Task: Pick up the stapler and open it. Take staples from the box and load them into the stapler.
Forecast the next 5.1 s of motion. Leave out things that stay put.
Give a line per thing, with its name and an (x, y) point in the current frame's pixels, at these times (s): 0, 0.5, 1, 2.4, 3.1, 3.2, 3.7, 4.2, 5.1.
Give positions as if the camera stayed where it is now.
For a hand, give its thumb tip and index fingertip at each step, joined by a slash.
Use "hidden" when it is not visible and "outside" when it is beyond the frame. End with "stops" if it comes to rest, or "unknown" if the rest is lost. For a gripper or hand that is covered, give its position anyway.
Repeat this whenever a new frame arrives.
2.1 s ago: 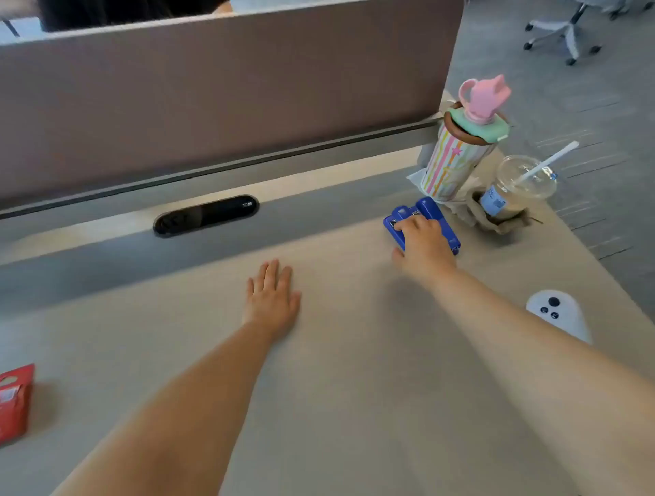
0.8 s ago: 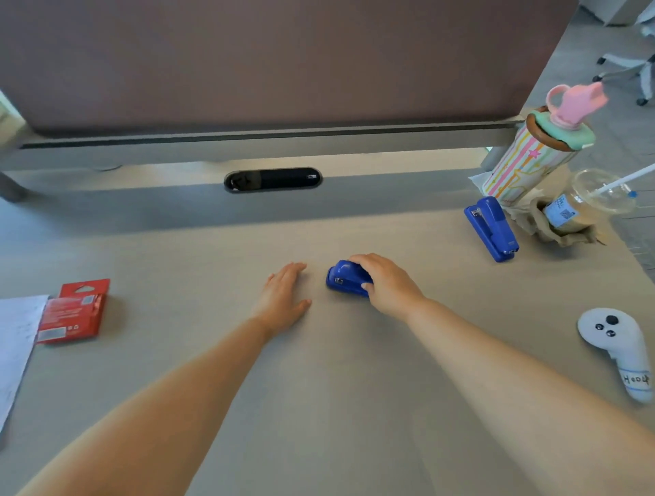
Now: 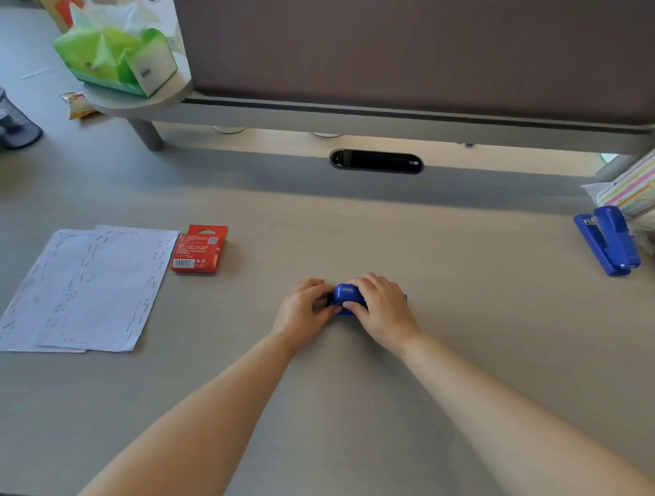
blue stapler: (351, 299) (350, 307) (352, 387) (406, 395) (387, 386) stops
red staple box: (199, 250) (199, 250) (199, 250) (199, 250) (203, 237) (205, 238) (239, 262) (287, 245) (298, 263)
left hand: (338, 307)/(337, 290) (336, 302)/(339, 288) (337, 299)/(343, 281) (337, 303)/(339, 280) (242, 264)/(218, 235) (238, 264)/(220, 236) (238, 291)/(241, 252) (300, 282)/(280, 235) (311, 293)/(294, 258)
right hand: (345, 298)/(348, 286) (352, 291)/(354, 277) (365, 286)/(354, 259) (439, 317)/(460, 304) (308, 277)/(313, 270) (300, 274)/(304, 270) (296, 270)/(296, 269) (305, 264)/(310, 248) (315, 284)/(316, 258)

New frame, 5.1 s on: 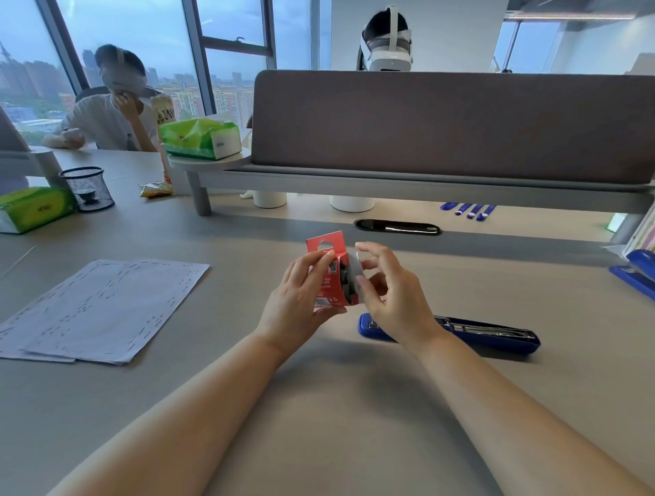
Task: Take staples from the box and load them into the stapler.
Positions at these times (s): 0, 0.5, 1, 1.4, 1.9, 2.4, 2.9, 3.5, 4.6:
red staple box: (332, 272) (332, 277) (333, 279) (331, 278) (337, 287) (335, 285) (338, 288) (338, 287) (346, 296)
small strip of staples: hidden hidden hidden (358, 262) (361, 266) (389, 294) (393, 311) hidden hidden
left hand: (343, 307)/(330, 252) (349, 309)/(334, 257) (346, 315)/(335, 262) (345, 308)/(329, 254) (358, 315)/(336, 261) (349, 307)/(329, 258) (353, 311)/(332, 258) (351, 312)/(331, 258) (364, 324)/(348, 264)
right hand: (352, 275)/(354, 244) (350, 284)/(346, 269) (350, 277)/(354, 277) (366, 264)/(366, 266) (368, 264)/(362, 253) (391, 294)/(389, 289) (394, 312)/(389, 305) (403, 314)/(386, 278) (374, 298)/(381, 286)

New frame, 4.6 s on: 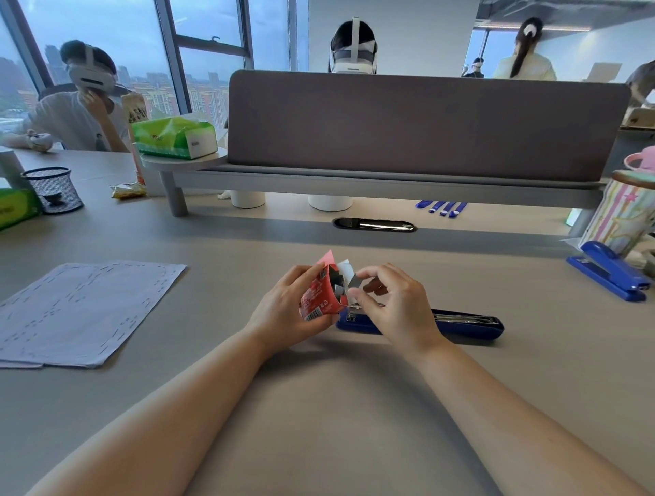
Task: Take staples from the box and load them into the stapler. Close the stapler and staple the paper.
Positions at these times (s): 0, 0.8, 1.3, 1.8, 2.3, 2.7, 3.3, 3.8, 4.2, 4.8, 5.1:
blue stapler: (434, 323) (434, 323) (414, 323) (412, 328) (398, 327) (392, 327) (418, 338) (439, 344) (459, 347) (376, 327) (365, 331)
red staple box: (322, 289) (305, 298) (288, 294) stops
small strip of staples: (351, 292) (372, 285) (388, 292) (383, 302) (376, 309) hidden hidden hidden hidden hidden hidden
left hand: (340, 316)/(325, 259) (315, 304)/(315, 272) (347, 320)/(357, 293) (348, 324)/(353, 298) (348, 325)/(353, 300) (342, 325)/(351, 298) (343, 323)/(352, 300) (347, 323)/(351, 302) (345, 326)/(349, 303) (337, 324)/(328, 314) (333, 325)/(334, 324)
right hand: (349, 290)/(356, 279) (375, 289)/(373, 288) (389, 291)/(383, 285) (380, 304)/(376, 296) (375, 308)/(369, 300) (381, 313)/(374, 277) (399, 310)/(403, 303) (442, 328)/(466, 318) (449, 300)/(480, 263) (349, 306)/(353, 286) (355, 272)/(376, 306)

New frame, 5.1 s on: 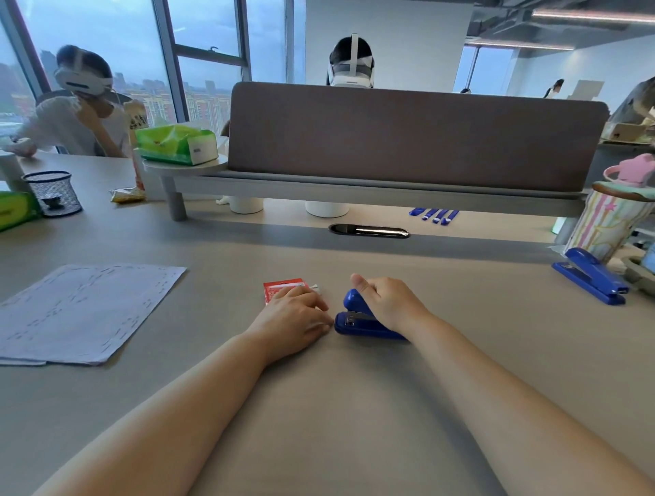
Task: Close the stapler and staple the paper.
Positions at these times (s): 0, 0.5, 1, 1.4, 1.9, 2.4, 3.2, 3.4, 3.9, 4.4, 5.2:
blue stapler: (364, 317) (361, 320) (315, 333) (233, 336) (197, 334) (209, 330) (208, 335) (207, 335) (219, 331) (220, 336) (220, 339)
white paper sheets with staple marks: (90, 312) (90, 312) (90, 312) (79, 314) (64, 321) (98, 341) (81, 365) (78, 367) (131, 348) stops
left hand: (331, 325)/(331, 324) (324, 321)/(325, 309) (257, 322)/(249, 288) (127, 348)/(100, 322) (80, 352)/(94, 351) (84, 379)/(99, 380) (111, 400)/(126, 398) (105, 404)/(119, 368) (157, 354)/(151, 318) (164, 354)/(156, 314) (155, 368)/(121, 317)
right hand: (352, 274)/(372, 306) (353, 280)/(366, 310) (302, 288)/(309, 321) (218, 291)/(230, 313) (181, 287)/(194, 315) (177, 297)/(198, 312) (176, 297)/(192, 316) (165, 286)/(184, 310) (163, 282)/(179, 292) (165, 295)/(177, 291) (180, 304)/(168, 279)

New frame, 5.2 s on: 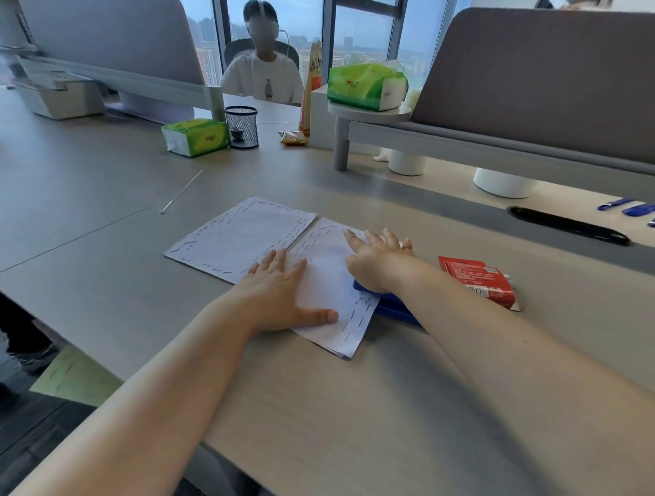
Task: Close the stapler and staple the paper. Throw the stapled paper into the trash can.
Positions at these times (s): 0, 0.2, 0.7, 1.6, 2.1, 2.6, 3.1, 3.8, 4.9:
white paper sheets with staple marks: (327, 286) (329, 286) (325, 284) (269, 243) (282, 247) (366, 248) (504, 251) outside hidden
left hand: (338, 313)/(306, 252) (339, 317)/(307, 249) (310, 273)/(282, 227) (212, 221)/(210, 211) (214, 223)/(205, 201) (359, 279)/(361, 257) (528, 273)/(535, 278) outside unknown
right hand: (361, 255)/(348, 227) (363, 259)/(346, 230) (363, 262)/(344, 233) (333, 265)/(315, 237) (334, 259)/(328, 259) (413, 246)/(404, 247) (652, 259)/(615, 271) outside unknown

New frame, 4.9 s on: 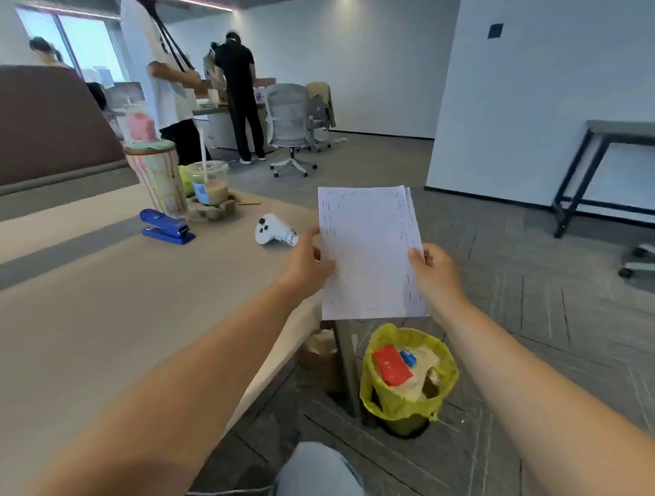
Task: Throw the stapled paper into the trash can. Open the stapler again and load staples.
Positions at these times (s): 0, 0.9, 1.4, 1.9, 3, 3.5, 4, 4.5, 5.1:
blue stapler: (167, 227) (167, 227) (167, 227) (167, 227) (167, 227) (155, 225) (142, 241) (19, 346) outside
white paper sheets with staple marks: (369, 253) (419, 359) (417, 369) (417, 369) hidden hidden hidden hidden hidden
left hand: (331, 260)/(322, 229) (398, 352)/(398, 349) (400, 359)/(395, 358) (405, 286)/(405, 289) (72, 297)/(74, 297) (80, 299)/(71, 286) (81, 299)/(61, 281) outside outside
right hand: (411, 247)/(405, 255) (446, 366)/(445, 357) (443, 370)/(445, 366) (452, 285)/(447, 289) (181, 247)/(182, 254) (155, 241)/(154, 210) (148, 242)/(144, 225) outside outside

